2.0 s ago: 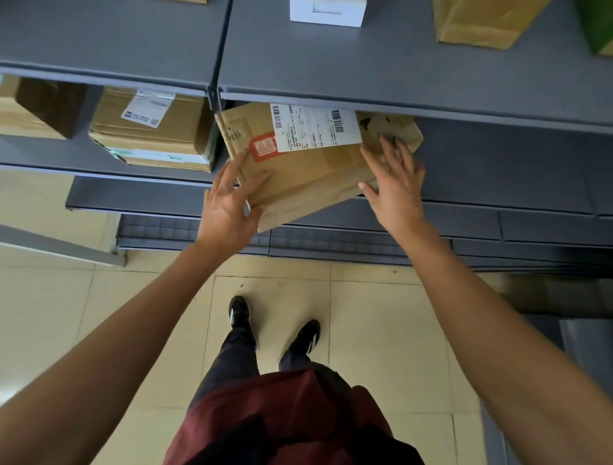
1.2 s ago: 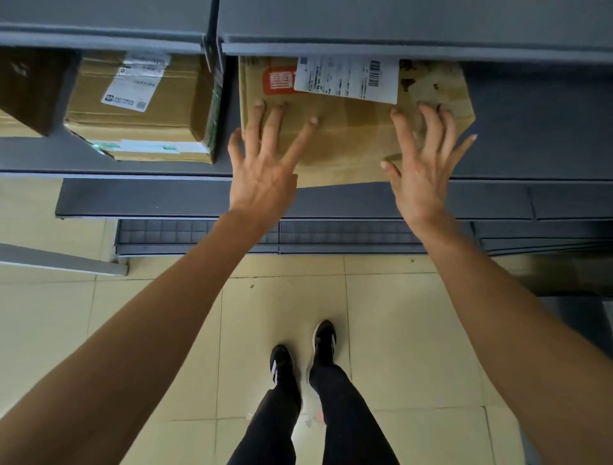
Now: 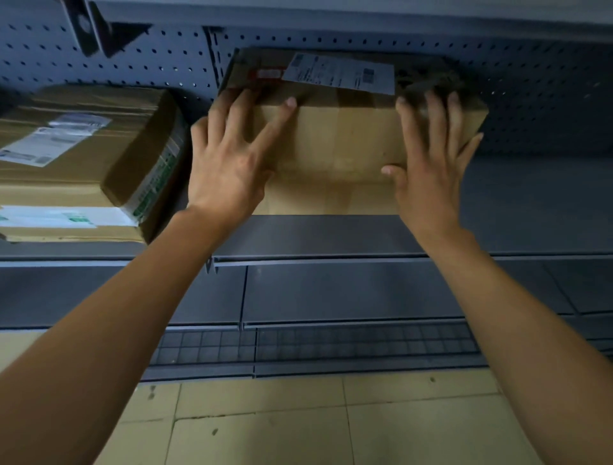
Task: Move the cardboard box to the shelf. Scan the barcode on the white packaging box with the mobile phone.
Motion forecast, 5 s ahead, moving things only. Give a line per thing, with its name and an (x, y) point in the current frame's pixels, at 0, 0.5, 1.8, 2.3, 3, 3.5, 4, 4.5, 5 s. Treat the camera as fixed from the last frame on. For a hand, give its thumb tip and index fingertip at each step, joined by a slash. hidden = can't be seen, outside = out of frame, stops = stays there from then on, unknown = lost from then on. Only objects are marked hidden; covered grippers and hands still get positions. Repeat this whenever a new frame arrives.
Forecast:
large cardboard box with red sticker: (342, 131) (338, 125) (326, 169) (326, 169) (326, 169) hidden hidden hidden hidden
left hand: (264, 169)/(280, 98) (268, 165)/(287, 89) (86, 346)/(75, 225) unknown
right hand: (389, 169)/(409, 100) (394, 161)/(405, 93) (284, 348)/(300, 250) unknown

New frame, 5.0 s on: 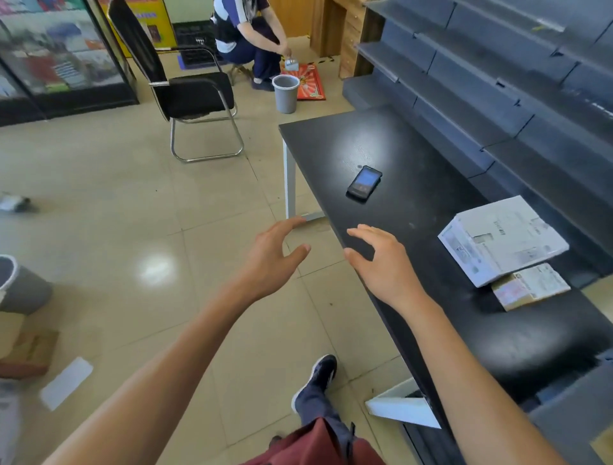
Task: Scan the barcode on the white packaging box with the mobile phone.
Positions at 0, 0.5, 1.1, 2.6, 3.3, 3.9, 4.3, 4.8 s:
black mobile phone: (364, 183) (364, 183) (364, 183) (366, 181) (371, 187) (434, 199) (474, 229) (484, 228)
left hand: (305, 243)/(303, 217) (321, 165)/(319, 148) (321, 124)/(322, 113) (365, 139)/(372, 137) (369, 143)/(377, 142) (411, 168)/(421, 167) (451, 200)/(467, 199) (451, 215)/(467, 219)
right hand: (348, 248)/(349, 227) (352, 166)/(354, 153) (347, 129)/(353, 121) (350, 177)/(378, 181) (357, 184)/(385, 188) (416, 189)/(447, 203) (455, 214)/(481, 234) (468, 215)/(481, 231)

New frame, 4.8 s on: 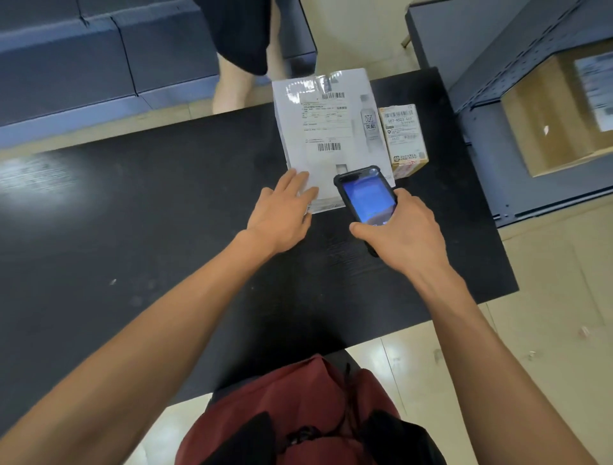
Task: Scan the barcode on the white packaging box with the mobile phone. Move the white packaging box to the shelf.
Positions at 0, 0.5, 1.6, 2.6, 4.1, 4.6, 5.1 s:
black mobile phone: (369, 201) (366, 204) (262, 260) (230, 300) (241, 312) stops
white packaging box: (331, 137) (331, 137) (331, 137) (331, 137) (325, 134) (326, 121) (364, 159)
left hand: (305, 212)/(310, 186) (305, 215)/(310, 187) (218, 253)/(221, 237) (186, 290)/(193, 274) (317, 199)/(312, 156) (302, 203)/(300, 154) (294, 266)/(306, 203)
right hand: (355, 226)/(381, 214) (352, 231)/(380, 219) (256, 291)/(282, 241) (216, 322)/(253, 290) (355, 199)/(372, 162) (352, 206)/(377, 164) (363, 285)/(415, 250)

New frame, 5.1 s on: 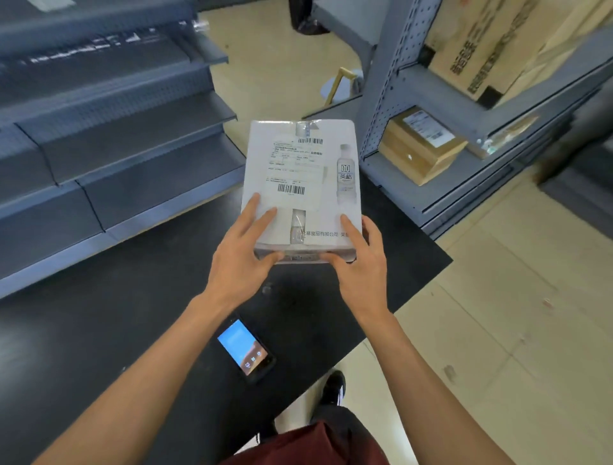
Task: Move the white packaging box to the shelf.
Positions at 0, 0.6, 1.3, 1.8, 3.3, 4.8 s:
white packaging box: (303, 188) (530, 215) outside outside outside outside
left hand: (281, 258)/(276, 211) (478, 272)/(501, 221) outside outside outside outside
right hand: (330, 257)/(348, 218) (538, 293)/(582, 264) outside outside outside outside

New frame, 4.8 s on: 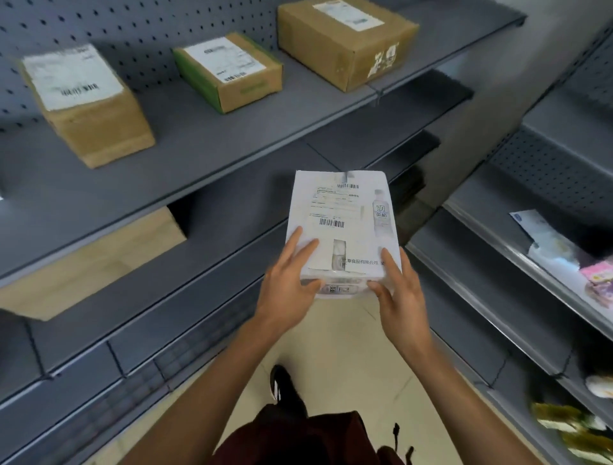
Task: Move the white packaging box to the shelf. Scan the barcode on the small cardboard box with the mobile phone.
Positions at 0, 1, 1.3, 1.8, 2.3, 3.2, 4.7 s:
white packaging box: (342, 230) (302, 212) (295, 204) (271, 189) (257, 177) (270, 177) hidden
left hand: (318, 281)/(316, 238) (308, 258)/(288, 233) (301, 249)/(284, 227) (277, 226)/(260, 204) (261, 206)/(245, 184) (275, 212)/(258, 197) unknown
right hand: (375, 280)/(385, 247) (342, 234)/(332, 216) (333, 225)/(325, 210) (306, 207)/(298, 189) (290, 188)/(281, 171) (303, 201)/(292, 185) outside

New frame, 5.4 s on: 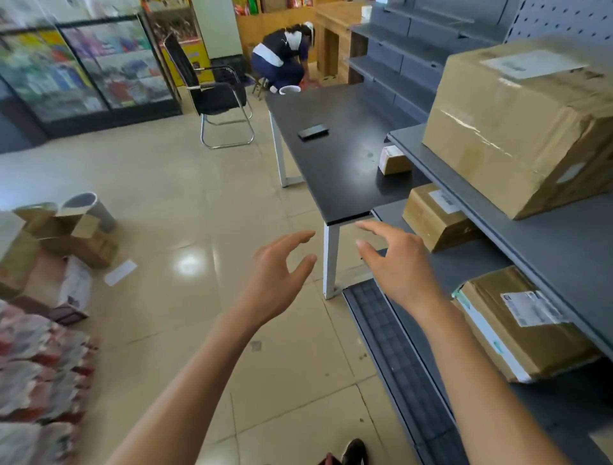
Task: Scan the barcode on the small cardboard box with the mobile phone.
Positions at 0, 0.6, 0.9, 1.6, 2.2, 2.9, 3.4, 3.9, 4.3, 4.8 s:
left hand: (309, 252)/(310, 229) (223, 161)/(222, 145) (198, 143)/(199, 129) (234, 101)/(234, 93) (262, 92)/(265, 88) (293, 85)/(299, 83) (317, 80)/(322, 81) (319, 93)/(325, 97) (310, 100)/(316, 104) (309, 109)/(315, 113)
right hand: (357, 236)/(355, 216) (268, 143)/(267, 133) (241, 130)/(240, 122) (261, 96)/(263, 90) (284, 94)/(287, 92) (305, 88)/(311, 88) (323, 91)/(329, 92) (320, 106)/(328, 109) (305, 124)/(320, 130) (302, 131)/(319, 136)

